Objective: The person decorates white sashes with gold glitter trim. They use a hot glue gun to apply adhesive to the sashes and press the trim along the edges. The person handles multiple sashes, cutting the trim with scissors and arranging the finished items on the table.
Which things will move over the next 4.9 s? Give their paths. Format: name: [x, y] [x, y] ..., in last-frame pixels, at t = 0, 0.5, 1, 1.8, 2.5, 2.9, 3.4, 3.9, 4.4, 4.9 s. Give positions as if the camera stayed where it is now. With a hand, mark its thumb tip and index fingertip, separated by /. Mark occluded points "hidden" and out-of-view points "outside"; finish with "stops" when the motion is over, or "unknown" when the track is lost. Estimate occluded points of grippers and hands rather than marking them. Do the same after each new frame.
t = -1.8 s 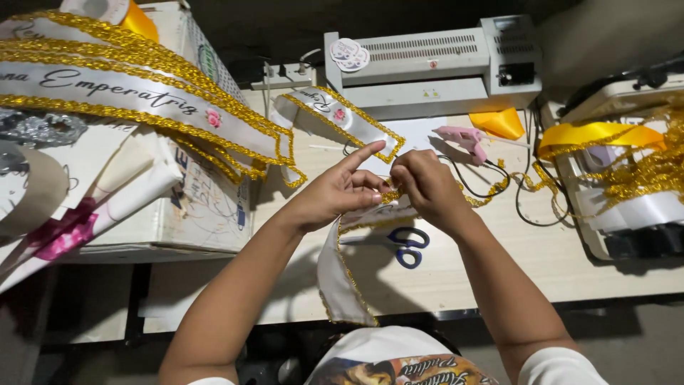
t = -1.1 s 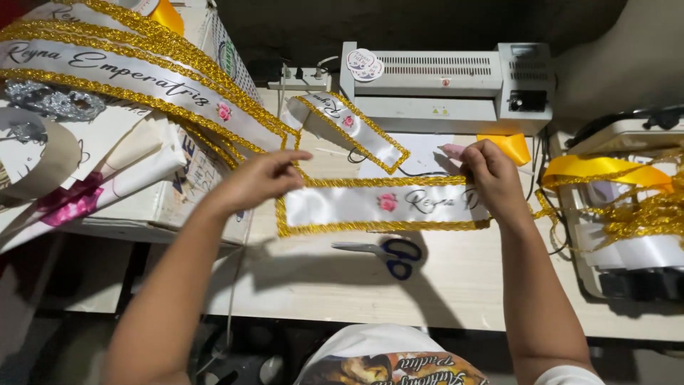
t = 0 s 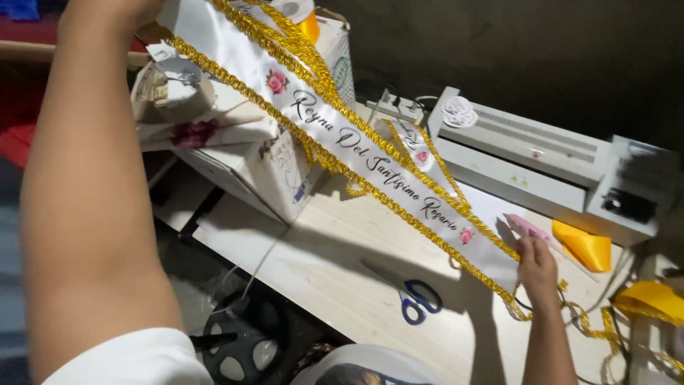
gold-trimmed white sash reading Reyna Del Santisimo Rosario: [358, 147] [290, 88] [257, 58] [249, 51] [231, 37] [247, 45] stops
gold-trimmed white sash reading Reyna Candelaria: [409, 139] [409, 139] [409, 139] [409, 139] [409, 139] [409, 139] [418, 141] [436, 146] [371, 107] [317, 89]
right hand: [523, 242]/[516, 244] [458, 166]/[453, 172] [393, 119]/[393, 123] [287, 77]/[287, 62] [460, 254]/[461, 257] [442, 243]/[442, 243] [458, 256]/[452, 252] [486, 177]/[481, 171] [420, 181]/[414, 175] [461, 204]/[462, 206]

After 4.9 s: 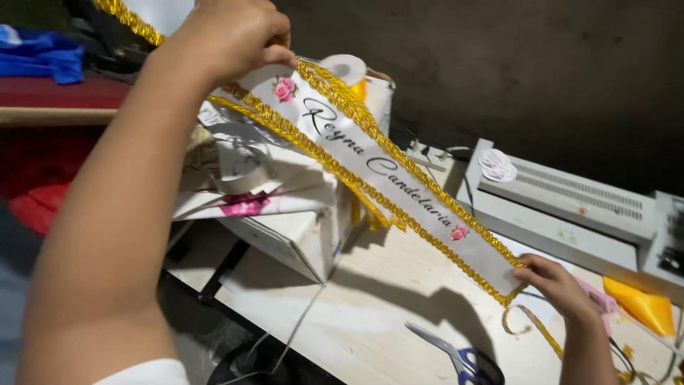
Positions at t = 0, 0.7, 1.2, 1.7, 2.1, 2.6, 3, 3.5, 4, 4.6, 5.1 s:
gold-trimmed white sash reading Reyna Candelaria: [376, 163] [318, 84] [339, 81] [425, 216] stops
long strand of gold glitter trim: [550, 340] [550, 340] [550, 340] [550, 340] [550, 340] [550, 340] [550, 340] [550, 340] [550, 340] outside outside
left hand: [293, 62]/[282, 48] [235, 13]/[235, 11] [263, 32]/[270, 30] [321, 177]/[337, 164] [416, 335]/[445, 339] outside outside outside outside outside outside
right hand: [513, 275]/[513, 276] [473, 188]/[471, 195] [475, 184]/[465, 184] [445, 272]/[442, 268] [497, 384]/[494, 373] outside outside outside outside outside outside

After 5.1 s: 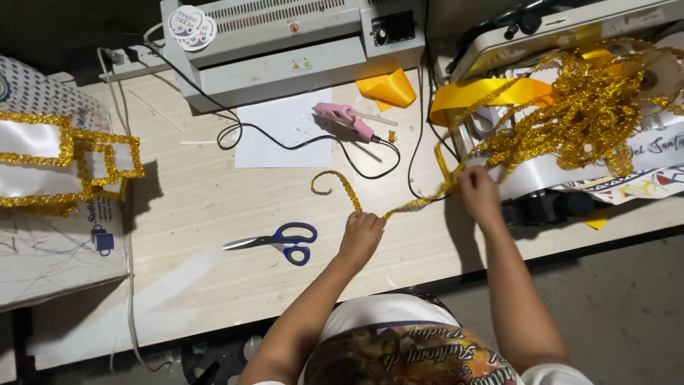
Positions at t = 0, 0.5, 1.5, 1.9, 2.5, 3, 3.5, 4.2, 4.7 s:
untrimmed white printed sash: [641, 151] [641, 151] [641, 151] outside [675, 159] [681, 161] [665, 168] [533, 182] [378, 192]
long strand of gold glitter trim: [390, 213] [408, 220] [476, 218] [479, 221] [484, 200] [486, 230] [455, 227] stops
left hand: [379, 231]/[381, 226] [401, 231]/[405, 223] [398, 240]/[404, 230] [418, 246]/[438, 235] [514, 243]/[529, 233] [490, 204]/[489, 199] [511, 212]/[501, 190] [365, 219]/[368, 217] [241, 220]/[246, 214]
right hand: [462, 172]/[465, 174] [419, 228]/[417, 217] [487, 227]/[493, 209] [579, 211]/[585, 193] [554, 217]/[555, 210] [548, 213]/[551, 201] [575, 225]/[586, 223] [398, 249]/[394, 236] [359, 213]/[367, 218]

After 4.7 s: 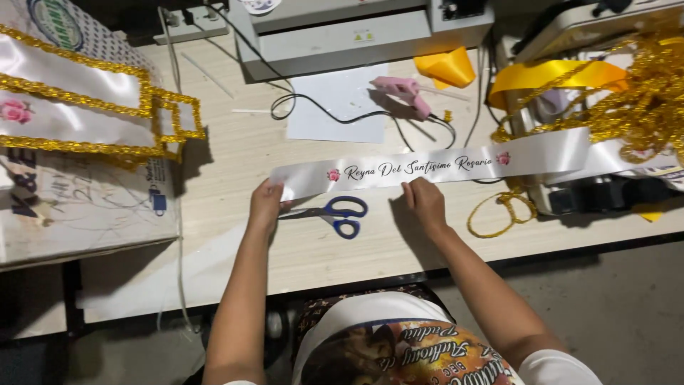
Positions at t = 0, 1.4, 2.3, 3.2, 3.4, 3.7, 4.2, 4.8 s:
untrimmed white printed sash: [422, 167] [376, 172] [375, 164] stops
long strand of gold glitter trim: [508, 203] [508, 203] [508, 203] [508, 203] [508, 203] [508, 203] [508, 203] [518, 190]
left hand: [281, 182]/[286, 177] [239, 205]/[224, 198] [373, 188]/[374, 185] [379, 195]/[379, 192] [343, 211]/[339, 209] [315, 229]/[312, 226] [313, 224]/[310, 223] [340, 225]/[341, 221]
right hand: [405, 185]/[413, 191] [393, 189]/[395, 184] [499, 154]/[500, 149] [515, 176]/[517, 176] [489, 181]/[494, 181] [399, 208]/[392, 202] [407, 209]/[414, 212] [507, 205]/[516, 194]

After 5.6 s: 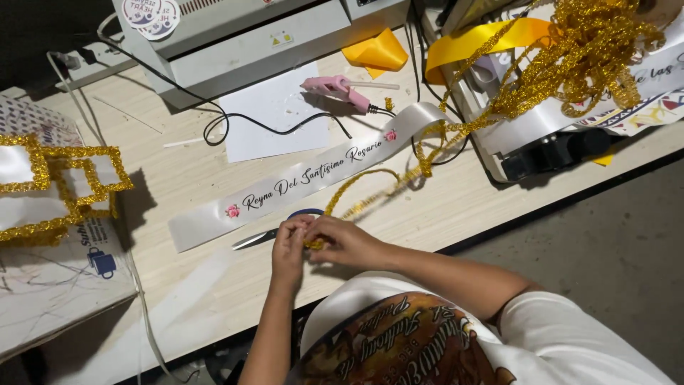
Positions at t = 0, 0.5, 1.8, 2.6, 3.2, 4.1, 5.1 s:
long strand of gold glitter trim: [347, 216] [356, 229] [354, 254] [367, 234] [300, 234] [313, 222] [328, 207]
left hand: [304, 229]/[305, 225] [289, 257]/[288, 255] [335, 269]/[341, 266] [318, 263]/[319, 258] [314, 239]/[319, 239] [208, 248]/[211, 250] [232, 225]/[227, 218]
right hand: [315, 259]/[308, 240] [448, 171]/[455, 166] [344, 222]/[339, 211] [350, 193]/[357, 187] [320, 231]/[309, 231] [393, 190]/[390, 187] [398, 124]/[399, 126]

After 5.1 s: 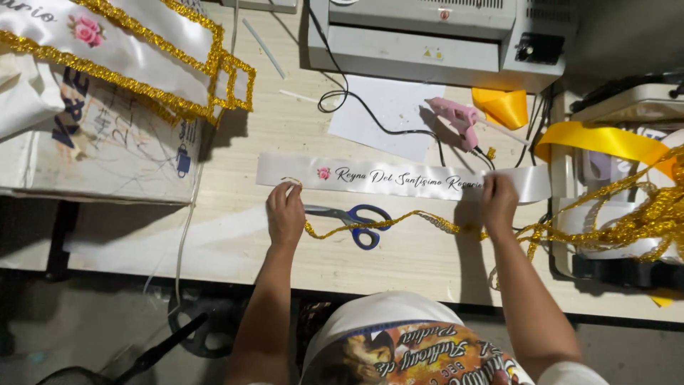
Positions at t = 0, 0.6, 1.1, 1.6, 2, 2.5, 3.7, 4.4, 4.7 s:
untrimmed white printed sash: [404, 180] [404, 180] [404, 180] [404, 180] [404, 180] [386, 190] [384, 181] [389, 182] [389, 182]
long strand of gold glitter trim: [395, 220] [404, 219] [407, 216] [399, 225] [374, 229] [344, 228] stops
pink hot glue gun: [456, 114] [457, 103] [584, 90] [641, 83] [374, 154] [325, 164] [317, 176] [278, 173] [277, 172]
left hand: [298, 194]/[298, 186] [306, 200]/[310, 193] [315, 211]/[321, 202] [329, 231]/[337, 223] [269, 228]/[267, 224] [260, 170]/[245, 161] [257, 173]/[257, 164] stops
right hand: [487, 178]/[486, 180] [459, 119]/[469, 116] [572, 104]/[572, 93] [625, 120]/[638, 91] [388, 171]/[383, 158] [340, 171]/[343, 168] [333, 182]/[336, 182] [293, 183]/[297, 182] [293, 181]/[299, 178]

